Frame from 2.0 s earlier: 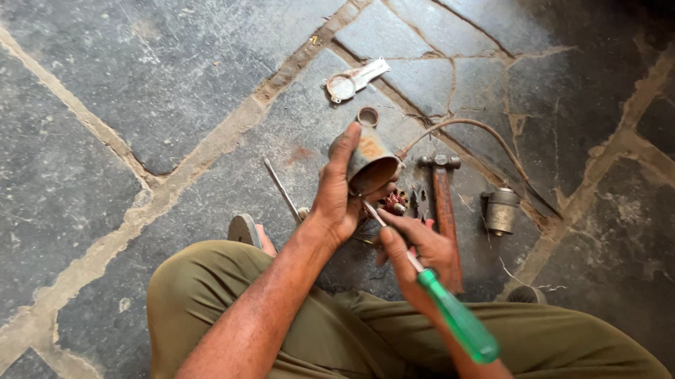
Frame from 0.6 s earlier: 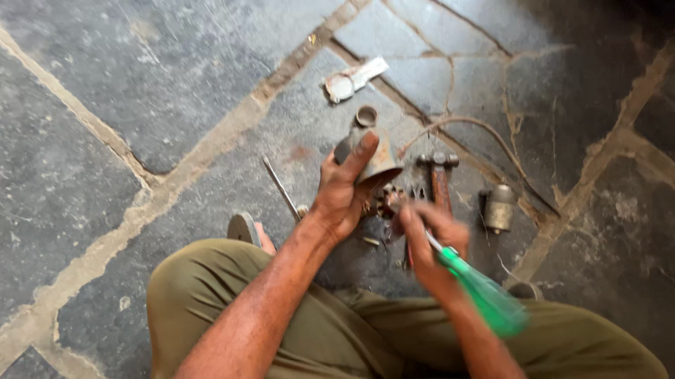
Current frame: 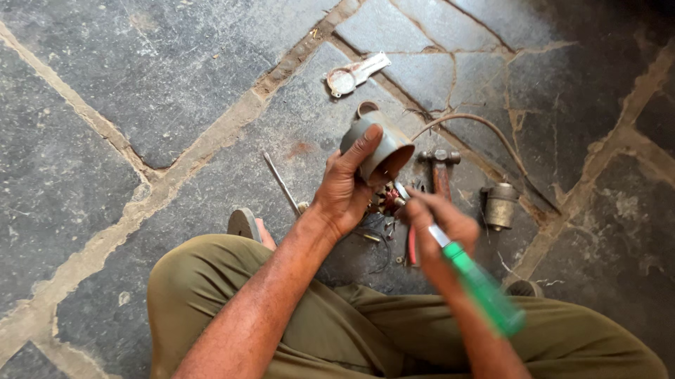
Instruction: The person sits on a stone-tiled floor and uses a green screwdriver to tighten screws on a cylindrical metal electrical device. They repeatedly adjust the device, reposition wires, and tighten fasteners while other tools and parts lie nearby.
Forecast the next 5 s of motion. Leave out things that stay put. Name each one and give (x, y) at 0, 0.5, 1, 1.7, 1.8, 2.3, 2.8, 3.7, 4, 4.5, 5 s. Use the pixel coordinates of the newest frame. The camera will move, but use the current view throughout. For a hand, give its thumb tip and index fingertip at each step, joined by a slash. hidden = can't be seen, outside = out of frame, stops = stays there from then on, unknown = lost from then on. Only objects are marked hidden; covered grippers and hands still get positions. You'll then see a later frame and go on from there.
green-handled screwdriver: (458, 258) (454, 258) (451, 266) (457, 266) (444, 273) (507, 260) (448, 238) (372, 259) stops
cylindrical metal motor housing: (379, 148) (368, 147) (379, 144) (374, 150) (382, 148) (313, 144) (303, 125) (410, 219) (411, 227) (417, 240) (491, 206)
left hand: (371, 136)/(385, 133) (354, 131)/(370, 128) (382, 145)/(391, 130) (374, 139)/(383, 131) (384, 141)/(388, 132) (342, 162)/(303, 128) (300, 98)/(295, 112) (390, 169)/(425, 217) (390, 172)/(424, 220) (398, 180)/(425, 216) (370, 139)/(368, 163)
right hand: (409, 207)/(405, 194) (409, 211)/(403, 196) (416, 204)/(416, 185) (409, 214)/(408, 197) (414, 212)/(416, 194) (468, 197)/(458, 187) (414, 250)/(421, 257) (464, 225)/(434, 175) (404, 268)/(425, 182) (402, 267)/(426, 194) (483, 246)/(478, 181)

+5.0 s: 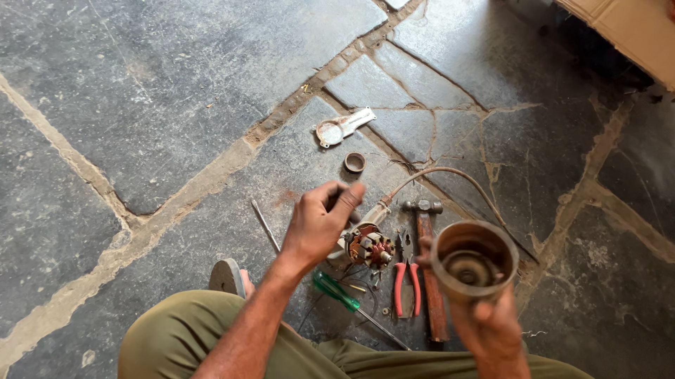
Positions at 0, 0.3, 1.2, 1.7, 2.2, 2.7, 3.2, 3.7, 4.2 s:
cylindrical metal motor housing: (474, 260) (450, 252) (390, 252) (397, 253) (400, 253) (399, 255) (404, 263) (408, 262) (402, 257)
motor armature and gearbox with cable: (365, 246) (365, 245) (352, 251) (358, 255) (365, 262) (365, 260) (370, 265) (374, 259) (371, 257)
left hand: (357, 190)/(355, 211) (353, 236)/(345, 219) (351, 237)/(360, 226) (354, 245)/(364, 236) (373, 295)/(373, 220) (373, 286)/(366, 246) (379, 277)/(379, 248) (379, 276)/(382, 250) (369, 276)/(383, 229)
right hand: (468, 302)/(460, 234) (432, 267)/(463, 237) (374, 273)/(412, 231) (383, 276)/(418, 229) (387, 279)/(421, 230) (388, 282)/(419, 230) (393, 287)/(425, 240) (395, 282)/(430, 234) (383, 271)/(423, 237)

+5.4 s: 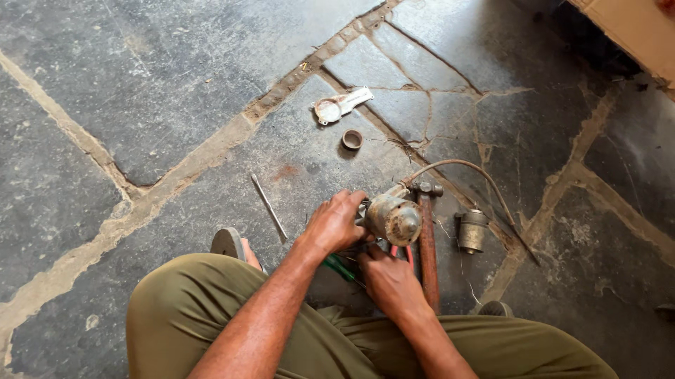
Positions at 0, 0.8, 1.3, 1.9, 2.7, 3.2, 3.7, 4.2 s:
cylindrical metal motor housing: (394, 220) (396, 220) (403, 220) (409, 223) (414, 219) (415, 215) (414, 217) (407, 217)
motor armature and gearbox with cable: (364, 214) (366, 212) (373, 214) (388, 214) (394, 208) (399, 199) (396, 209) (391, 209)
long brass-colored bolt: hidden (429, 236) (428, 216) hidden hidden hidden hidden hidden
left hand: (368, 237)/(362, 199) (368, 236)/(367, 197) (376, 235)/(379, 201) (383, 234)/(384, 210) (386, 228)/(387, 207) (380, 221)/(387, 204) (386, 220)/(389, 206) (376, 220)/(383, 206)
right hand: (372, 271)/(367, 265) (443, 245)/(441, 235) (452, 226)/(455, 215) (428, 227)/(424, 210) (434, 218)/(431, 207) (434, 208)/(449, 212) (434, 221)/(431, 207) (419, 216)/(427, 216)

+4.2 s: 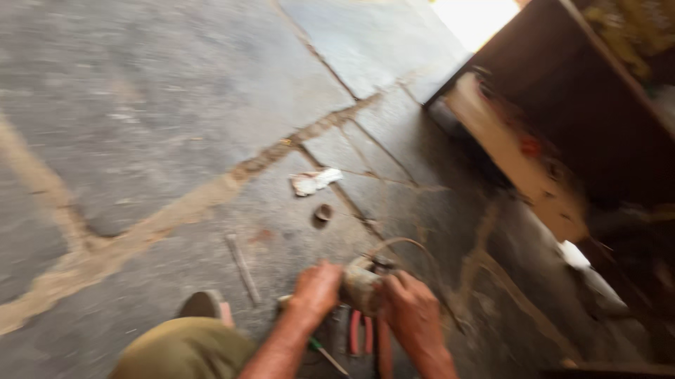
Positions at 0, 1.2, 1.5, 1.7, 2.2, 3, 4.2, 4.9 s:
motor armature and gearbox with cable: (345, 278) (340, 279) (340, 280) (339, 280) (338, 280) (341, 284) (331, 287) (333, 287)
left hand: (331, 288)/(338, 274) (332, 297)/(334, 273) (332, 296)/(335, 272) (332, 295)/(335, 272) (332, 296)/(335, 272) (340, 302)/(349, 257) (319, 301)/(343, 255) (319, 297)/(331, 262)
right hand: (379, 287)/(385, 287) (371, 279)/(380, 283) (371, 281)/(384, 283) (373, 280)/(380, 281) (372, 280)/(380, 281) (367, 275)/(381, 283) (383, 299)/(388, 286) (380, 298)/(377, 277)

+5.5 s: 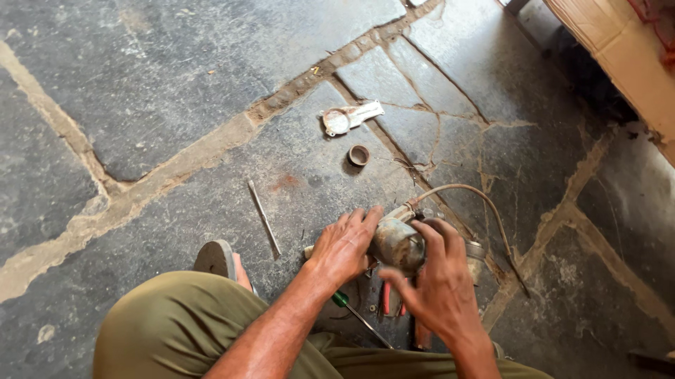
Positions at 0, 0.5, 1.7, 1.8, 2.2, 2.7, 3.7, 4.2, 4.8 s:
cylindrical metal motor housing: (399, 244) (403, 246) (405, 245) (404, 246) (405, 244) (401, 246) (399, 246) (401, 246) (380, 241)
motor armature and gearbox with cable: (373, 239) (379, 241) (378, 245) (377, 246) (377, 244) (375, 243) (374, 244) (374, 243) (354, 234)
left hand: (356, 254)/(375, 207) (365, 249)/(375, 227) (376, 257)/(389, 209) (375, 256)/(387, 212) (367, 249)/(386, 215) (379, 263)/(390, 208) (367, 252)/(387, 209) (368, 254)/(388, 208) (344, 255)/(366, 211)
right hand: (387, 265)/(420, 224) (389, 271)/(408, 221) (392, 272)/(426, 219) (389, 273)/(424, 222) (390, 267)/(418, 219) (426, 254)/(426, 239) (417, 246)/(422, 236) (443, 224)/(429, 250) (365, 262)/(408, 223)

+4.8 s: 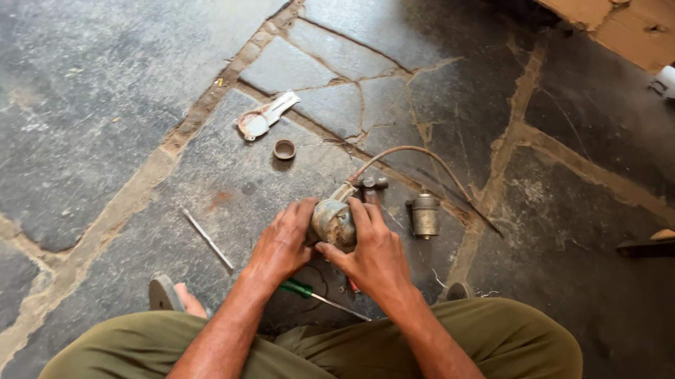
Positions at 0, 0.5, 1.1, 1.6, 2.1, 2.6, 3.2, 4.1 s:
motor armature and gearbox with cable: (312, 225) (314, 228) (320, 227) (320, 226) (328, 225) stops
left hand: (311, 248)/(315, 199) (313, 246)/(315, 211) (317, 246)/(322, 205) (314, 245)/(321, 206) (317, 241)/(325, 205) (317, 242)/(324, 206) (318, 242)/(324, 206) (329, 237)/(337, 196)
right hand: (320, 249)/(352, 198) (330, 254)/(347, 201) (331, 245)/(358, 198) (333, 251)/(355, 197) (352, 225)/(355, 210) (342, 222)/(363, 221) (345, 224)/(353, 216) (354, 210)/(370, 220)

